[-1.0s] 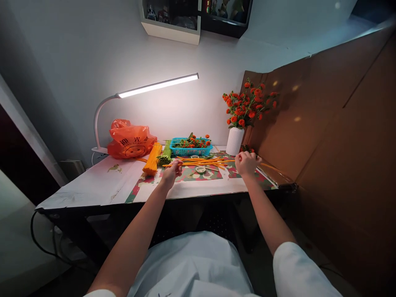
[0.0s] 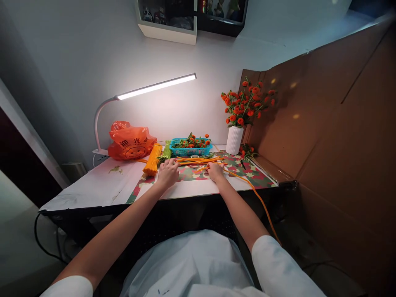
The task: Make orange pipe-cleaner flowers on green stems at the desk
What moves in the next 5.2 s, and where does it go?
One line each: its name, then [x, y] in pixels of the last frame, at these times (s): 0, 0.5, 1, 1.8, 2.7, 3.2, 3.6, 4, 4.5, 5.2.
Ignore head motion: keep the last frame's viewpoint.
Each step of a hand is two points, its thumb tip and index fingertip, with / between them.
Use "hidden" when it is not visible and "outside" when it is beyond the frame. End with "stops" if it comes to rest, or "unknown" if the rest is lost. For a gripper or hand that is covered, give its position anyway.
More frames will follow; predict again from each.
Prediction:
long orange pipe cleaner: [252, 186] [251, 185] [251, 186] [249, 183] [249, 182] [250, 185] [249, 171] [242, 168] [235, 167] [235, 166]
thin wooden stick: hidden [202, 156] [193, 153] [200, 154] [199, 166] [200, 163] [203, 165] [207, 168] [207, 179] [197, 164]
left hand: [180, 172]/[183, 170] [199, 166]/[196, 167] [192, 160]/[189, 162] [195, 160]/[192, 163] [197, 171]/[194, 173] [193, 168]/[191, 172] unknown
right hand: [209, 168]/[206, 169] [208, 161]/[208, 157] [202, 163]/[202, 168] [198, 162]/[196, 165] [197, 166]/[198, 169] [194, 167]/[195, 171] [193, 170]/[193, 172] [196, 169]/[200, 171] [201, 161]/[205, 165] [203, 160]/[205, 164]

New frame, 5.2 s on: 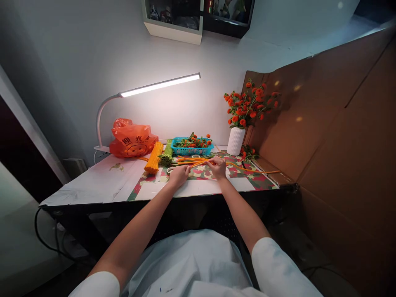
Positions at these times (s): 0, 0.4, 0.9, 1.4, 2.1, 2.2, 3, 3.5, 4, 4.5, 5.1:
long orange pipe cleaner: [236, 167] [234, 169] [231, 166] [231, 165] [230, 165] [229, 164] [231, 169] [230, 168] stops
thin wooden stick: [198, 164] [199, 157] [205, 176] [204, 175] [197, 160] [197, 158] [203, 171] [203, 170] [196, 159] [199, 162] [203, 162]
left hand: [189, 167]/[189, 174] [189, 162]/[189, 169] [195, 174]/[192, 180] [195, 173]/[192, 179] [187, 166]/[186, 172] [184, 164]/[185, 170] [194, 170]/[192, 178] [194, 170]/[190, 178] [187, 162]/[186, 169] [190, 164]/[189, 172] [192, 166]/[192, 174]
right hand: [204, 160]/[206, 164] [198, 167]/[200, 172] [203, 161]/[206, 164] [203, 161]/[206, 164] [204, 161]/[205, 166] [202, 163]/[203, 168] [202, 163]/[205, 167] [206, 160]/[209, 163] [202, 166]/[204, 168] [201, 165]/[202, 164] [198, 164]/[197, 165]

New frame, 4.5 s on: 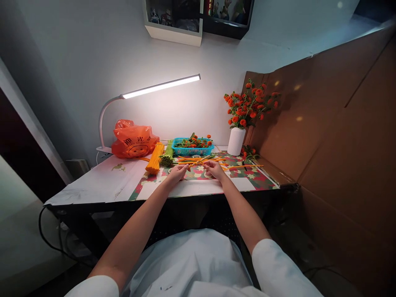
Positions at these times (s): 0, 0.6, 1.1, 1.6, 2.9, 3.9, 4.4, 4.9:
long orange pipe cleaner: [228, 167] [228, 167] [225, 171] [226, 170] [225, 168] [226, 166] [234, 176] [235, 176]
right hand: [202, 165]/[203, 164] [199, 164]/[198, 165] [191, 171]/[191, 170] [195, 164]/[194, 168] [196, 165]/[200, 168] [198, 165]/[200, 168] [195, 172]/[195, 170] [195, 168]/[197, 168]

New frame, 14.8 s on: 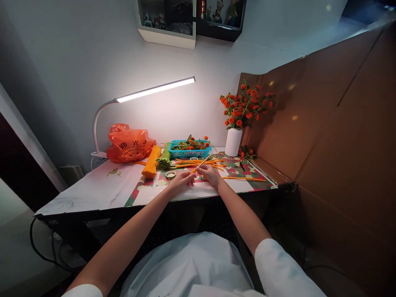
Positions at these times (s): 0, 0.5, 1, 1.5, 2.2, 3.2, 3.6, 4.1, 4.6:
long orange pipe cleaner: [230, 178] [230, 178] [229, 179] [217, 160] [221, 165] [224, 178] [226, 178] [224, 178] [221, 169]
thin wooden stick: [202, 163] [203, 165] [200, 166] [205, 178] [201, 188] [193, 161] [196, 165] [195, 166] [196, 179]
left hand: [196, 175]/[195, 178] [193, 174]/[192, 174] [191, 173]/[191, 173] [197, 178]/[191, 183] [191, 182]/[182, 190] [187, 166]/[182, 175] [189, 171]/[185, 180] [188, 172]/[186, 181] [190, 180]/[182, 188]
right hand: [196, 169]/[196, 171] [194, 171]/[197, 173] [191, 174]/[193, 178] [195, 174]/[201, 173] [191, 181]/[204, 179] [186, 170]/[190, 175] [189, 174]/[190, 180] [188, 177]/[189, 181] [191, 183]/[191, 186]

